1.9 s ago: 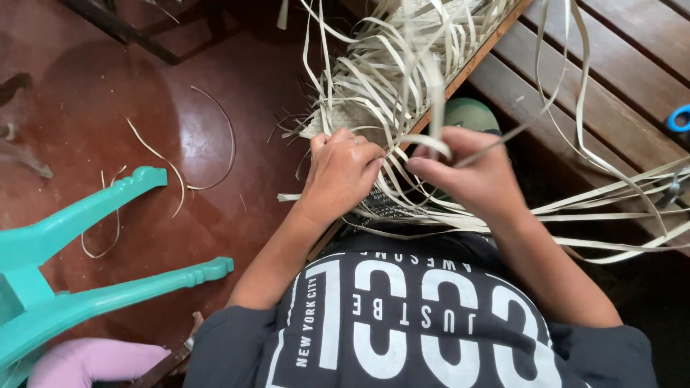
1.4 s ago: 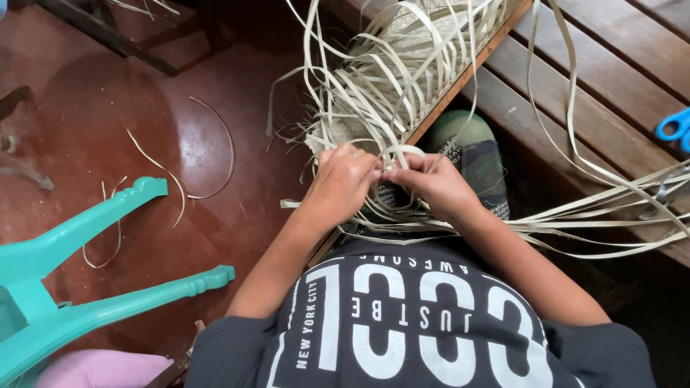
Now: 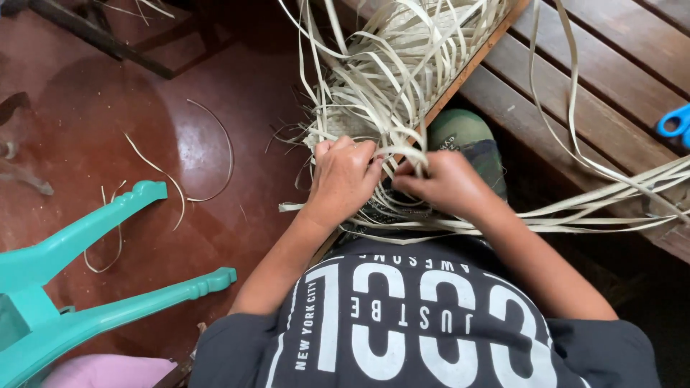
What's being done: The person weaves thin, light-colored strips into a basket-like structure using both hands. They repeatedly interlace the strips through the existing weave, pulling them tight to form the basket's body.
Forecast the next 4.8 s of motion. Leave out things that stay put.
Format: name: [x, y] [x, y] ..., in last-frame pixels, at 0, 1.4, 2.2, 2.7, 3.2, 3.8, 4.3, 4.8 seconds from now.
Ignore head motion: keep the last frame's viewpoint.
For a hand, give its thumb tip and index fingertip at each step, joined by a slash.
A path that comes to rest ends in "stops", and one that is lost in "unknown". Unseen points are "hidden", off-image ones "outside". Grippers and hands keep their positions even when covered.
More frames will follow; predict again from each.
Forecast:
woven straw piece with loose strips on a wooden slat: [394, 75] [400, 75] [395, 84] [397, 76] [400, 84] [400, 84] [395, 96] [377, 90]
left hand: [383, 163]/[371, 164] [382, 156]/[381, 158] [394, 154]/[387, 154] [390, 151]/[384, 149] [392, 152]/[387, 155] [393, 134]/[381, 138] outside [359, 178]/[363, 175]
right hand: [395, 189]/[396, 180] [405, 181]/[417, 161] [424, 151]/[445, 135] [394, 141]/[407, 139] [419, 204]/[429, 186] [420, 181]/[416, 185] [539, 271]/[534, 278] [381, 168]/[362, 115]

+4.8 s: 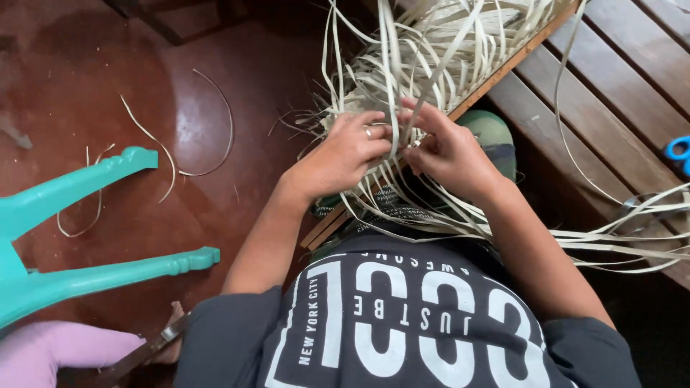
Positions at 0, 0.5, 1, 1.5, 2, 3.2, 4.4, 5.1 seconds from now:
woven straw piece with loose strips on a wooden slat: [420, 73] [419, 78] [418, 79] [426, 82] [423, 78] [424, 89] [423, 81] [398, 83]
left hand: [386, 161]/[390, 159] [362, 159]/[359, 166] [362, 178]/[357, 184] [368, 177]/[366, 158] [390, 163]/[378, 168] [254, 182]/[237, 144] [313, 62]/[317, 67] [383, 165]/[382, 168]
right hand: [410, 153]/[402, 96] [401, 155]/[388, 107] [396, 157]/[394, 152] [434, 121]/[424, 100] [417, 119]/[430, 130] [406, 150]/[405, 143] [422, 151]/[426, 152] [407, 162]/[407, 154]

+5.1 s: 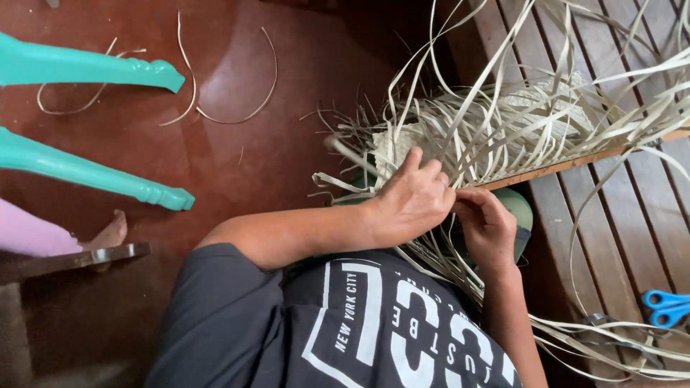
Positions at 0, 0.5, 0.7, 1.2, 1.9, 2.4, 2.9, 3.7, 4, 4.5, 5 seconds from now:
woven straw piece with loose strips on a wooden slat: [485, 135] [485, 136] [470, 134] [483, 134] [489, 135] [482, 138] [486, 138] [507, 121] [509, 130] [530, 145] [503, 149]
left hand: [436, 194]/[433, 196] [402, 150]/[401, 152] [343, 117]/[343, 115] [383, 142]/[386, 132] [433, 186]/[420, 181] [429, 190]/[421, 196] [434, 196]/[423, 203] [437, 185]/[430, 193] [440, 189]/[431, 201] [446, 210]/[441, 217] [439, 196]/[428, 207]
right hand: [453, 201]/[458, 195] [454, 196]/[452, 197] [451, 197]/[451, 198] [438, 191]/[438, 190] [465, 200]/[449, 210] [458, 208]/[445, 211] [441, 207]/[450, 199] [451, 179]/[457, 176] [498, 184]/[512, 182] [501, 198]/[487, 195] [492, 213]/[491, 204]

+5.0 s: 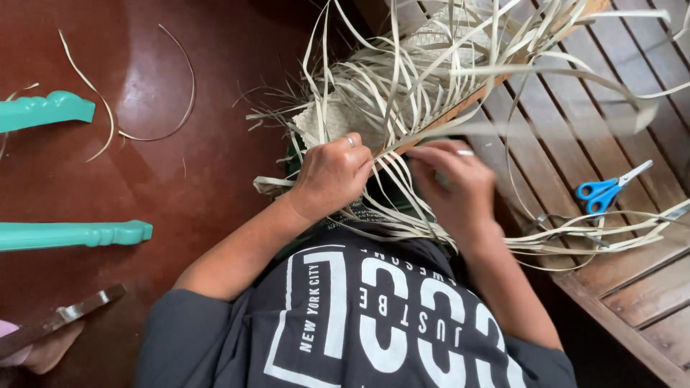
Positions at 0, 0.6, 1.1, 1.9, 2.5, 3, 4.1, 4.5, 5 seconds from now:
woven straw piece with loose strips on a wooden slat: [408, 92] [397, 81] [402, 79] [395, 78] [402, 75] [404, 84] stops
left hand: [365, 156]/[359, 170] [362, 156]/[354, 163] [363, 152]/[346, 167] [358, 156]/[358, 154] [361, 149]/[359, 149] [363, 149]/[361, 156] [367, 145]/[363, 144] [363, 145]/[365, 152] [369, 155]/[360, 156]
right hand: [415, 159]/[409, 151] [386, 157]/[376, 148] [539, 77]/[527, 76] [376, 172]/[376, 168] [370, 179]/[365, 174] [372, 172]/[374, 171] [375, 151]/[380, 138] [371, 146]/[376, 136] [405, 106]/[416, 98]

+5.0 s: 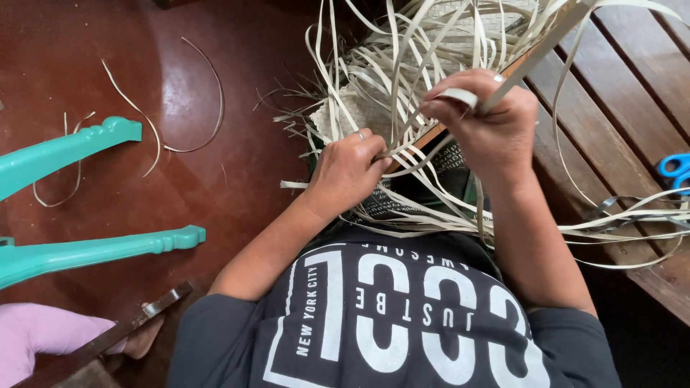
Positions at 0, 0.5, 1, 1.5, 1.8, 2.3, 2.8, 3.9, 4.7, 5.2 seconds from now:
woven straw piece with loose strips on a wooden slat: [418, 75] [421, 73] [420, 79] [424, 80] [423, 75] [427, 65] [424, 75] [429, 69] [433, 74] [433, 75]
left hand: [390, 159]/[379, 161] [388, 155]/[381, 159] [393, 155]/[396, 156] [387, 148]/[393, 151] [394, 149]/[386, 149] [391, 150]/[385, 156] [398, 150]/[393, 150] [403, 142]/[389, 150] [415, 138]/[395, 148] [405, 143]/[408, 143]
right hand: [418, 110]/[430, 99] [393, 129]/[403, 123] [399, 216]/[403, 207] [405, 155]/[404, 153] [438, 136]/[455, 131] [407, 134]/[410, 127] [420, 190]/[424, 179] [417, 139]/[420, 125] [443, 149]/[454, 139] [439, 127]/[441, 140]

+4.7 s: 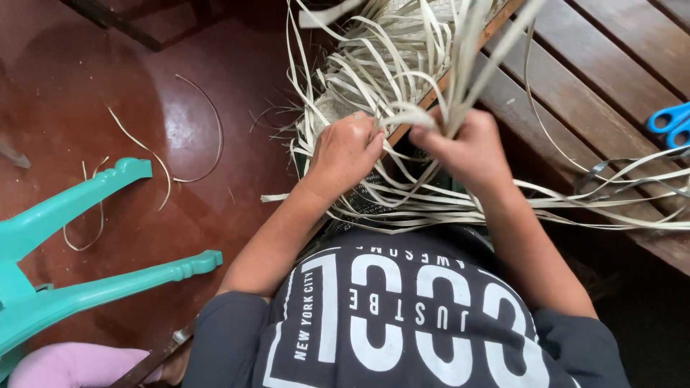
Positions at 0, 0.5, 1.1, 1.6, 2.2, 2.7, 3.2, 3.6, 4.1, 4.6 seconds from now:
woven straw piece with loose strips on a wooden slat: [388, 70] [388, 72] [386, 68] [388, 68] [384, 65] [386, 71] [387, 81] [382, 76] [375, 74] [363, 88]
left hand: [384, 136]/[368, 149] [374, 142]/[377, 141] [381, 134]/[385, 127] [385, 137]/[383, 138] [381, 137]/[383, 131] [397, 130]/[388, 121] unknown
right hand: [410, 142]/[421, 131] [403, 121]/[409, 133] [389, 124]/[400, 121] [418, 173]/[424, 158] [456, 153]/[453, 155] [457, 159]/[447, 141] [509, 234]/[510, 222] [401, 151]/[395, 134] [365, 150]/[362, 140] [361, 152]/[357, 142]

